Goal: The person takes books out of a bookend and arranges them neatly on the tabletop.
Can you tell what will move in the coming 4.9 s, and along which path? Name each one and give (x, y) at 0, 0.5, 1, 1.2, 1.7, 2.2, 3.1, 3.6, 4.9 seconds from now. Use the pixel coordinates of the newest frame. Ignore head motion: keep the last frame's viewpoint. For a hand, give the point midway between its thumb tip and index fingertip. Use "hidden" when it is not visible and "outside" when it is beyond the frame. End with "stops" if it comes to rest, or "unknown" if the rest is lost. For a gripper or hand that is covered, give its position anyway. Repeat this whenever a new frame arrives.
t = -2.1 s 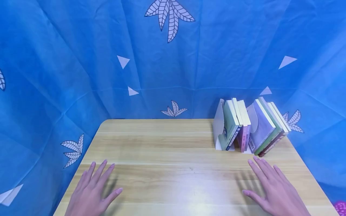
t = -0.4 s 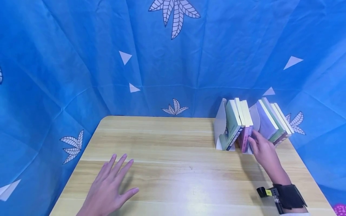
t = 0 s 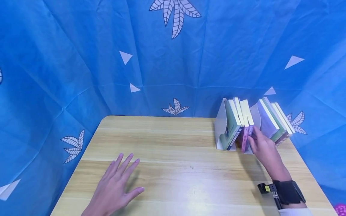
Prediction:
purple paperback book: (249, 123) (251, 123) (252, 122) (254, 123) (258, 129) (263, 137) (259, 150) (252, 150) (245, 148)
left hand: (137, 174) (143, 173) (151, 171) (154, 170) (161, 167) (175, 166) (206, 171) (228, 173) (228, 165)
right hand: (248, 133) (250, 134) (252, 133) (253, 134) (258, 141) (266, 144) (265, 163) (258, 164) (240, 164)

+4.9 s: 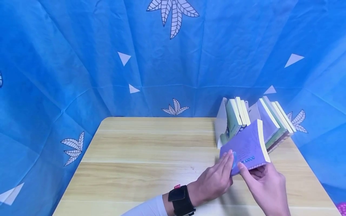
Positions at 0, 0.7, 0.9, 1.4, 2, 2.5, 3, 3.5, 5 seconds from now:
purple paperback book: (245, 148) (252, 153) (246, 150) (219, 136) (195, 128) (196, 128) (200, 130) (201, 133) (204, 135)
pink paperback book: (244, 112) (244, 112) (244, 112) (244, 112) (244, 112) (244, 112) (244, 112) (244, 112) (246, 122)
left hand: (229, 165) (224, 163) (221, 161) (201, 147) (184, 135) (185, 131) (190, 133) (192, 135) (191, 140)
right hand: (241, 164) (242, 162) (248, 159) (261, 149) (260, 141) (259, 136) (254, 133) (248, 130) (247, 131)

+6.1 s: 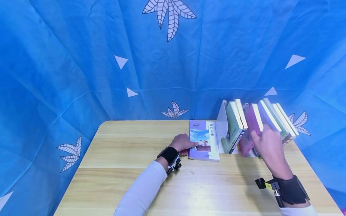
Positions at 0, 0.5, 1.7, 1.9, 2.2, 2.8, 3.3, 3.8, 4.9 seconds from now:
purple paperback book: (204, 140) (203, 141) (200, 147) stops
pink paperback book: (251, 128) (250, 132) (254, 135) (254, 136) (256, 139) (256, 146) (250, 151) (239, 152) (214, 145)
left hand: (190, 148) (189, 150) (196, 144) (202, 143) (213, 146) (226, 157) (231, 166) (227, 171) (213, 168)
right hand: (254, 133) (255, 139) (259, 136) (258, 138) (259, 142) (259, 151) (253, 157) (241, 156) (217, 154)

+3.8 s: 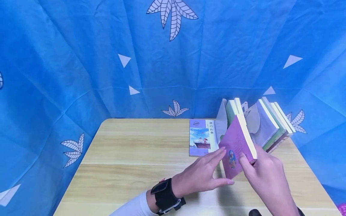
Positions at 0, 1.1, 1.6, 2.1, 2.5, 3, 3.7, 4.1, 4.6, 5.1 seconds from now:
pink paperback book: (238, 146) (214, 141) (212, 141) (210, 141) (208, 143) (198, 140) (182, 136) (177, 132) (171, 132) (173, 133)
left hand: (227, 166) (213, 163) (206, 161) (199, 158) (192, 155) (183, 152) (171, 139) (165, 131) (161, 128) (164, 129)
right hand: (240, 151) (217, 149) (210, 151) (204, 153) (208, 150) (225, 144) (244, 131) (243, 129) (240, 129) (239, 128)

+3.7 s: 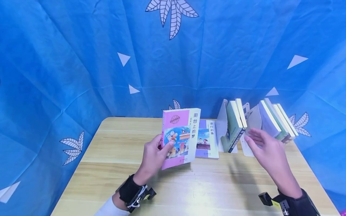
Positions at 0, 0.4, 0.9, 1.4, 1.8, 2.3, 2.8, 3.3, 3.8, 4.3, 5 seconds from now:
pink paperback book: (181, 137) (176, 132) (171, 131) (174, 131) (175, 132) stops
dark blue Wimpy Kid book: (243, 121) (243, 121) (243, 121) (243, 121) (241, 115) (238, 115) (237, 116) (239, 116) (240, 116) (243, 120) (246, 128)
left hand: (169, 139) (164, 131) (160, 128) (163, 129) (165, 131) (167, 131) (165, 135) (164, 135) (163, 135) (164, 136) (173, 135)
right hand: (245, 134) (243, 131) (241, 130) (240, 129) (240, 128) (240, 126) (239, 124) (240, 127) (241, 128) (245, 132) (250, 138)

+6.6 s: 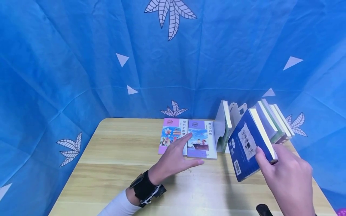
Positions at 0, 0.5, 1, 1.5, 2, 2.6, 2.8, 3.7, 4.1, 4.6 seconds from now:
dark blue Wimpy Kid book: (249, 145) (247, 149) (240, 150) (238, 151) (237, 150) (234, 147) (235, 146) (213, 145) (199, 142) (176, 134)
left hand: (194, 147) (205, 153) (221, 165) (231, 173) (235, 173) (222, 165) (219, 162) (196, 152) (183, 144) (162, 134)
right hand: (259, 150) (258, 156) (249, 157) (246, 156) (241, 158) (231, 159) (228, 160) (229, 144) (236, 137) (237, 133)

